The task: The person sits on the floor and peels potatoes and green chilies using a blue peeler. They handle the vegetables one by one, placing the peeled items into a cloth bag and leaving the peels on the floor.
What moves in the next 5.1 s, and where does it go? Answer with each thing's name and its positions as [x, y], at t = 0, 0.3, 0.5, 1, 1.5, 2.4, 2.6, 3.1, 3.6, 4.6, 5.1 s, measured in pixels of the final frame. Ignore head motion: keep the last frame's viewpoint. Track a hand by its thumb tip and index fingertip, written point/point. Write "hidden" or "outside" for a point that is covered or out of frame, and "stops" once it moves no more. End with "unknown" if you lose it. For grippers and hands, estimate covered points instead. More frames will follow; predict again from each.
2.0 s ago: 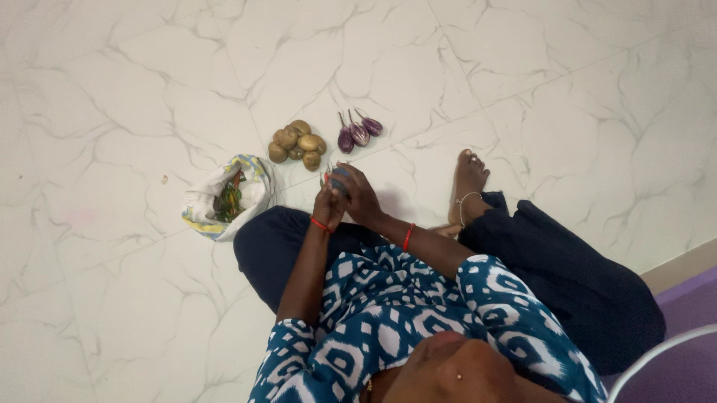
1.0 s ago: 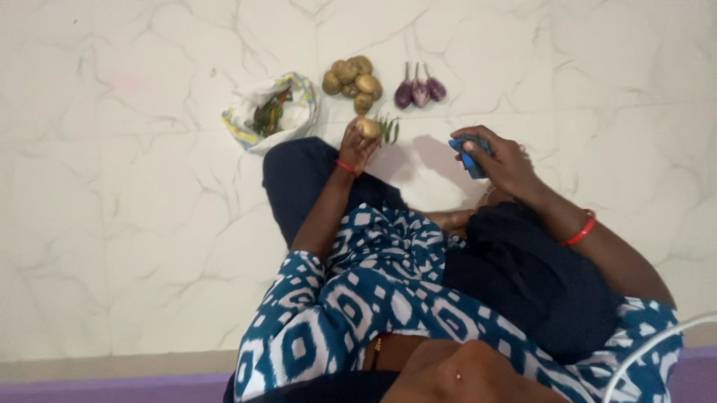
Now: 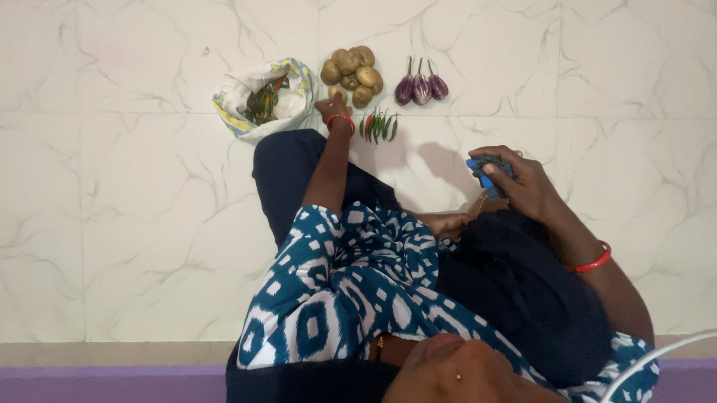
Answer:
blue scrubbing cloth: [490, 175] [489, 177] [487, 177] [490, 173] [486, 178] [479, 167] [483, 164] [466, 134] [423, 127] [454, 145] [438, 157]
dark green chili: hidden hidden hidden hidden hidden hidden hidden [350, 102] [405, 127] [434, 143] [429, 148]
left hand: [338, 87]/[330, 97] [345, 88]/[332, 94] [350, 82]/[332, 84] [282, 84]/[281, 82] [276, 100]/[270, 92] [277, 106]/[270, 108] [281, 98]/[277, 95] [334, 105]/[343, 96] [410, 131]/[404, 133] [408, 129]/[409, 128] [413, 132]/[417, 131]
right hand: [484, 167]/[476, 156] [484, 171]/[475, 160] [481, 172]/[473, 161] [483, 170]/[472, 160] [479, 175]/[469, 164] [472, 178]/[464, 158] [481, 170]/[471, 145] [462, 120]/[451, 115] [420, 129]/[413, 118] [435, 153]/[450, 150] [445, 152]/[443, 147]

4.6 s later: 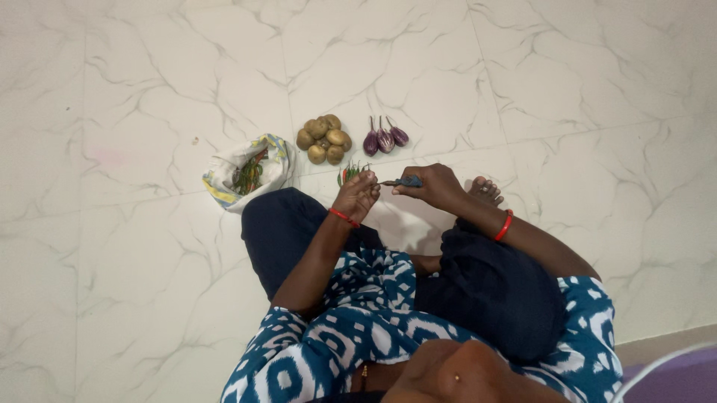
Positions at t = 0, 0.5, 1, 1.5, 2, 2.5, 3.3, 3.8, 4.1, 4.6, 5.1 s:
blue scrubbing cloth: [410, 182] [398, 195] [406, 161] [402, 185] [405, 186] [414, 190] [421, 190] [412, 195] stops
dark green chili: [389, 182] [385, 188] [396, 181] [387, 194] [387, 180] [364, 166] [327, 175] [324, 181] stops
left hand: [370, 176]/[371, 175] [375, 178]/[378, 177] [385, 177]/[381, 173] [389, 177]/[387, 172] [387, 179]/[386, 174] [355, 169]/[357, 164] [329, 176]/[325, 170] [325, 173]/[321, 164] [260, 151]/[245, 148] [271, 166]/[243, 170] [270, 164]/[245, 165]
right hand: [394, 192]/[407, 187] [403, 190]/[400, 185] [401, 160]/[394, 151] [394, 187]/[386, 180] [395, 181]/[395, 191] [400, 172]/[409, 196] [407, 172]/[411, 195] [401, 181]/[400, 192] [399, 185]/[397, 190] stops

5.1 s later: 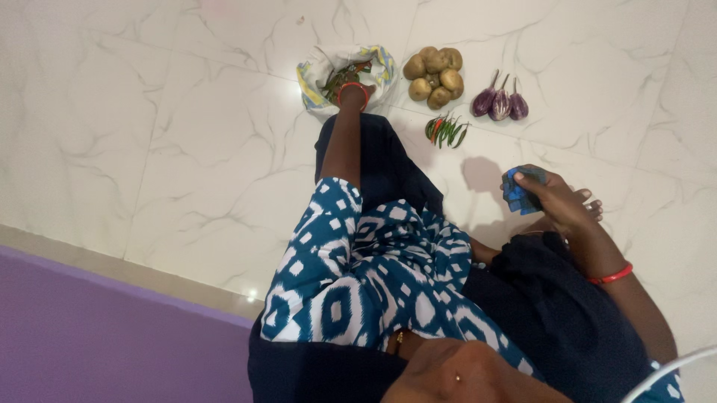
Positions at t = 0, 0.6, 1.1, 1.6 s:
left hand: [377, 83]/[350, 74] [380, 79]/[358, 69] [353, 68]/[352, 65] [369, 67]/[365, 66]

